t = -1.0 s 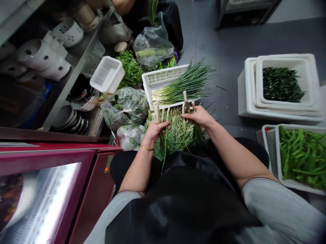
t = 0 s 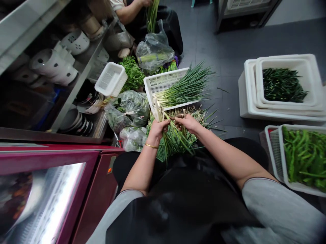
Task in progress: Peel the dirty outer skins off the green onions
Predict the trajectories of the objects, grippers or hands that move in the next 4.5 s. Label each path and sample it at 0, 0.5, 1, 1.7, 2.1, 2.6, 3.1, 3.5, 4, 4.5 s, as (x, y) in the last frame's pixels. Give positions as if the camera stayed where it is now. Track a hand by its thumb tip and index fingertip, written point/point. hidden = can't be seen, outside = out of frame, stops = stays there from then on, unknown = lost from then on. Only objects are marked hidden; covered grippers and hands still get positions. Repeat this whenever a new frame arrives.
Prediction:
bunch of peeled green onions: (162, 126) (162, 128) (160, 136) (164, 127) (149, 125) (175, 130) (173, 127) (166, 123) (161, 125) (157, 134)
small bunch of unpeeled green onions: (182, 129) (180, 126) (209, 114) (181, 120) (200, 112) (189, 120) (181, 122) (178, 119) (179, 123) (219, 103)
left hand: (173, 121)/(170, 119) (172, 123)/(170, 124) (167, 135)/(168, 133) (175, 122)/(174, 121) (158, 117)/(155, 123) (188, 128)/(185, 126) (183, 125)/(178, 124) (176, 119)/(172, 118) (171, 120)/(169, 116) (167, 135)/(165, 133)
right hand: (172, 116)/(173, 119) (173, 125)/(177, 126) (220, 87)/(220, 91) (177, 110)/(183, 116) (191, 96)/(193, 98) (180, 104)/(183, 105) (173, 110)/(174, 109) (174, 110)/(173, 112) (172, 122)/(175, 123) (207, 90)/(208, 94)

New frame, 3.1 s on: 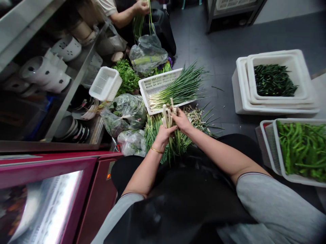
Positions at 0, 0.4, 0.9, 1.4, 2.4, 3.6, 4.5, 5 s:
bunch of peeled green onions: (170, 129) (162, 125) (157, 128) (154, 136) (150, 140) (160, 137) (162, 137) (166, 136)
small bunch of unpeeled green onions: (177, 123) (174, 120) (175, 124) (212, 102) (196, 106) (181, 122) (184, 121) (200, 111)
left hand: (179, 126)/(174, 125) (171, 121)/(168, 120) (167, 121)/(165, 117) (164, 136)/(162, 135) (159, 138)/(156, 138) (170, 138)/(170, 137) (168, 131)/(169, 135) (176, 134)/(175, 132)
right hand: (168, 112)/(170, 111) (169, 112)/(169, 113) (168, 123)/(171, 125) (200, 90)/(202, 94) (184, 108)/(186, 108) (176, 122)/(174, 121) (172, 122)/(176, 125) (183, 102)/(178, 97)

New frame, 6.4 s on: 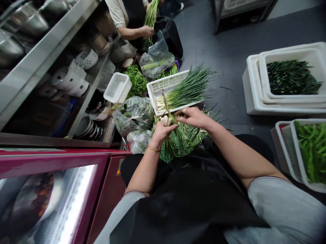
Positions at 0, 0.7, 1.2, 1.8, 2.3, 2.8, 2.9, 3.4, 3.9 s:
bunch of peeled green onions: (167, 131) (166, 137) (168, 139) (164, 136) (177, 134) (166, 132) (165, 132) (162, 128) (155, 130)
small bunch of unpeeled green onions: (176, 121) (212, 107) (204, 118) (195, 111) (187, 117) (176, 117) (174, 117) (183, 117) hidden
left hand: (179, 126)/(171, 127) (173, 139)/(164, 137) (178, 140)/(173, 138) (170, 127)/(169, 131) (188, 131)/(183, 130) (175, 126)/(173, 126) (175, 123)/(172, 123) (172, 121)/(170, 121) (163, 122)/(160, 122)
right hand: (177, 116)/(177, 115) (227, 75)/(218, 85) (176, 112)/(181, 117) (186, 108)/(188, 103) (181, 101)/(178, 104) (175, 122)/(177, 124) (173, 125)/(173, 122) (183, 119)/(184, 119) unknown

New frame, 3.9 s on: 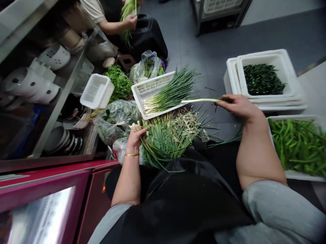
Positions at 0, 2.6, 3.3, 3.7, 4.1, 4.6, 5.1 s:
bunch of peeled green onions: (143, 140) hidden (117, 159) (132, 162) (150, 145) (151, 138) (148, 138)
thick bunch of unpeeled green onions: hidden hidden (153, 105) (169, 138) (170, 138) (170, 137) (177, 134)

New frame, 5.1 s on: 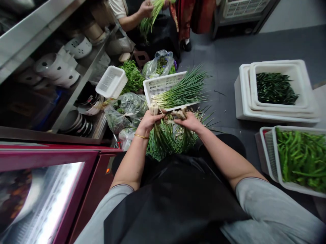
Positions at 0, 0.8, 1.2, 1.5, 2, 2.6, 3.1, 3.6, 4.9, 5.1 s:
bunch of peeled green onions: (156, 126) (164, 132) (157, 135) (166, 132) (160, 134) (160, 133) (170, 128) (179, 130) (160, 135) (157, 136)
thick bunch of unpeeled green onions: (183, 127) (181, 127) (198, 121) (183, 128) (197, 122) (195, 119) (188, 123) (195, 119) (201, 115) (210, 112)
left hand: (166, 116)/(166, 112) (174, 125)/(173, 121) (166, 130)/(166, 127) (176, 128)/(173, 127) (170, 129)/(168, 128) (170, 123)/(168, 123) (180, 117)/(177, 116) (190, 123)/(187, 119) (169, 129)/(166, 127) (165, 133)/(163, 131)
right hand: (174, 120)/(175, 119) (173, 121)/(176, 121) (190, 112)/(192, 108) (174, 120)/(177, 119) (188, 110)/(189, 108) (185, 107)/(186, 105) (180, 112)/(181, 112) (186, 108)/(186, 105) (201, 104)/(200, 105) (218, 98)/(216, 100)

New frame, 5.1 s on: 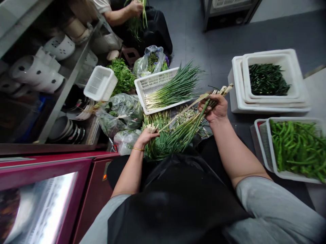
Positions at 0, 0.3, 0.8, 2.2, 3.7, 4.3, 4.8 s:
bunch of peeled green onions: (152, 138) (150, 138) hidden (156, 131) (170, 136) (154, 131) (157, 129)
thick bunch of unpeeled green onions: (204, 110) (202, 116) (180, 125) (173, 128) (185, 123) (185, 120) (170, 130)
right hand: (211, 96)/(209, 98) (194, 103)/(198, 103) (170, 114)/(170, 111) (164, 126)/(168, 127) (175, 109)/(174, 106) (172, 114)/(171, 112) (164, 130)/(168, 129)

